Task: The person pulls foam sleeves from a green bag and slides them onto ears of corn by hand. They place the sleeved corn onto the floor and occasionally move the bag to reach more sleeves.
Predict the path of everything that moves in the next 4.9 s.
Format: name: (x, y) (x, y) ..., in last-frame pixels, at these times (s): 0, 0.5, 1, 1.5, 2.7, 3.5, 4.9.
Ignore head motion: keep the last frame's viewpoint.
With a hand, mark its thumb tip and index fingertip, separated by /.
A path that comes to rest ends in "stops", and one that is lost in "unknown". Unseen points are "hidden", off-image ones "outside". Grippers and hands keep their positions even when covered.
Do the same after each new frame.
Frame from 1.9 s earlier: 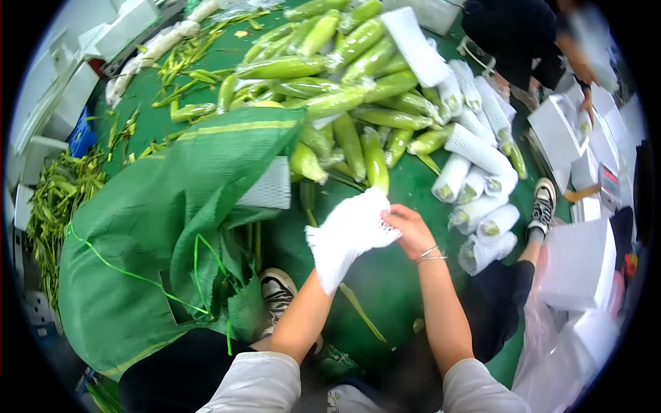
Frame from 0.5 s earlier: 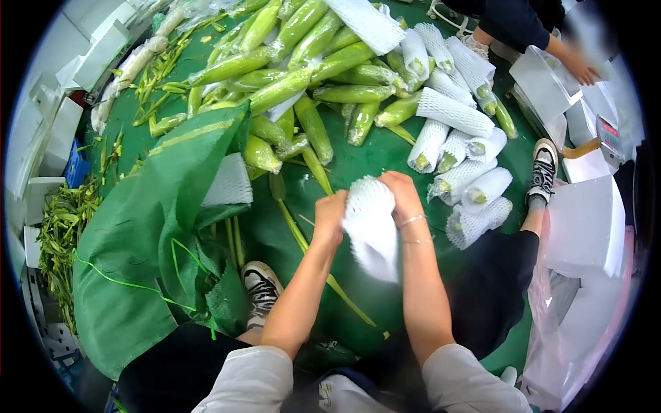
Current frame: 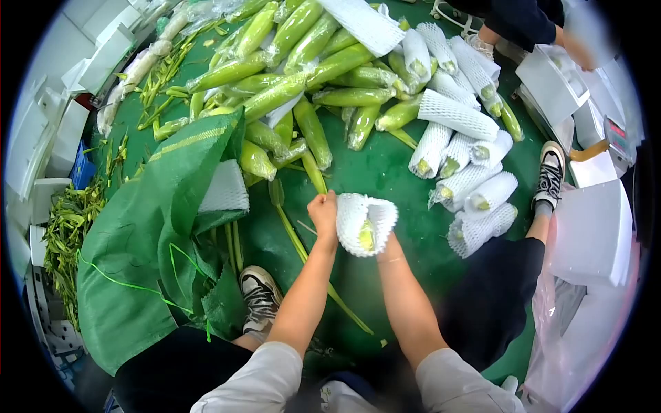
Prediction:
green woven bag: (160, 243) (160, 243) (158, 244) (171, 234) stops
white foam sleeve: (366, 223) (457, 116) (421, 98) stops
white foam sleeve: (223, 188) (223, 188) (254, 190) (351, 164) (301, 223) (410, 117) (415, 70)
white foam sleeve: (364, 21) (364, 21) (364, 21) (364, 21) (364, 21) (364, 21) outside
wrapped ear of corn: (367, 233) (444, 116) (424, 97) stops
wrapped ear of corn: (312, 132) (312, 132) (312, 132) (312, 132) (305, 230) (410, 117) (415, 70)
left hand: (335, 191)/(338, 201) (408, 135)/(403, 137) (301, 198)/(308, 198) (335, 152)/(340, 151) (322, 195)/(342, 191) (404, 143)/(395, 134) (370, 123)/(371, 121)
right hand: (365, 198)/(362, 201) (453, 134)/(437, 127) (263, 197)/(276, 182) (340, 156)/(343, 155) (341, 194)/(344, 202) (450, 139)/(433, 127) (351, 16)/outside

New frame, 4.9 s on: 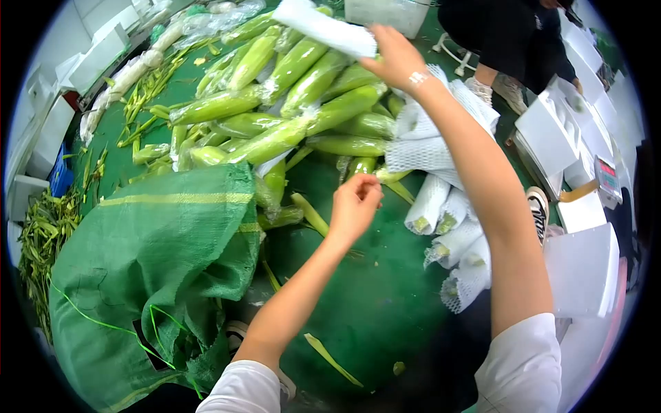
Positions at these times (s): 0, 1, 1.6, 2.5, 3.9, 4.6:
white foam sleeve: (325, 28) (272, 318) (381, 171) (335, 298) (361, 228) (306, 276)
left hand: (377, 187)/(377, 182) (275, 278)/(272, 257) (363, 151)/(361, 151) (328, 274)/(338, 273) (336, 259)/(340, 251) (294, 238)/(293, 236)
right hand: (367, 58)/(373, 32) (326, 260)/(297, 251) (405, 176)/(389, 166) (365, 261)/(360, 266) (394, 249)/(381, 243) (314, 243)/(309, 246)

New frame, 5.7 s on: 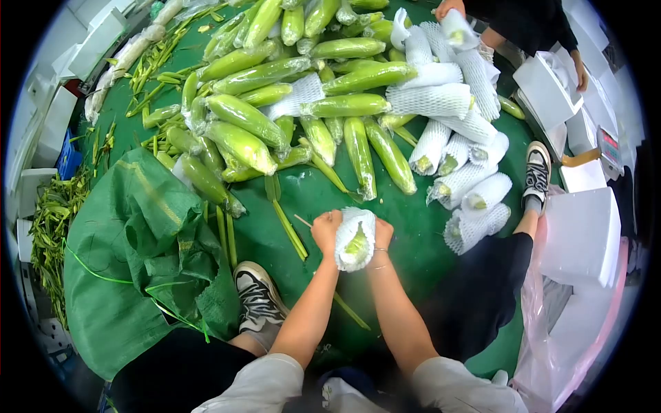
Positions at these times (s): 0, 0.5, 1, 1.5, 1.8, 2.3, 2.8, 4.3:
white foam sleeve: (354, 237) (429, 156) stops
white foam sleeve: (297, 96) (297, 96) (301, 92) (393, 233) (392, 218) (369, 201) (358, 167) (502, 142)
wrapped ear of corn: (355, 244) (429, 156) stops
wrapped ear of corn: (359, 157) (359, 157) (359, 157) (359, 157) (359, 157) (359, 157) (355, 177) (495, 140)
left hand: (339, 213)/(340, 220) (375, 155)/(371, 157) (327, 185)/(331, 187) (373, 194)/(376, 184) (375, 178)/(371, 167) (349, 178)/(353, 183) (346, 173)/(354, 177) (464, 142)/(443, 130)
right hand: (371, 213)/(365, 217) (386, 90)/(389, 79) (335, 79)/(341, 69) (377, 193)/(385, 188) (383, 178)/(384, 179) (378, 191)/(377, 201) (378, 158)/(373, 165) (468, 162)/(453, 163)

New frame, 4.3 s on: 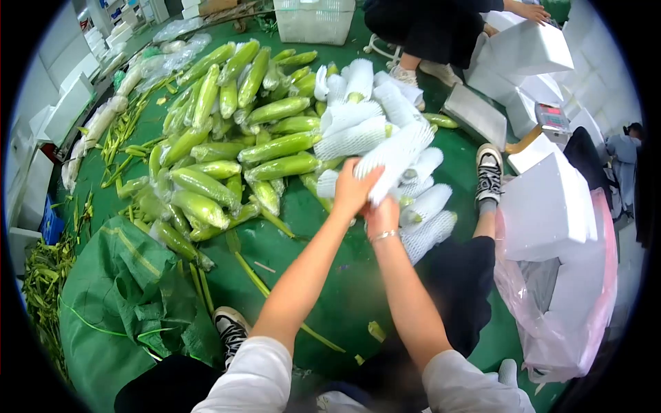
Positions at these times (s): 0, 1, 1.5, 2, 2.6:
green woven bag: (134, 310) (121, 340) (115, 305) (129, 328) (105, 374)
white foam sleeve: (396, 158) (282, 245) hidden hidden hidden
wrapped ear of corn: (396, 158) (282, 245) hidden hidden hidden
left hand: (374, 168)/(358, 163) (119, 320)/(89, 310) (122, 327)/(122, 330) (159, 344)/(153, 342) (145, 368)/(137, 362)
right hand: (383, 184)/(370, 188) (213, 321)/(210, 310) (169, 263)/(161, 248) (177, 313)/(175, 307) (168, 332)/(168, 329)

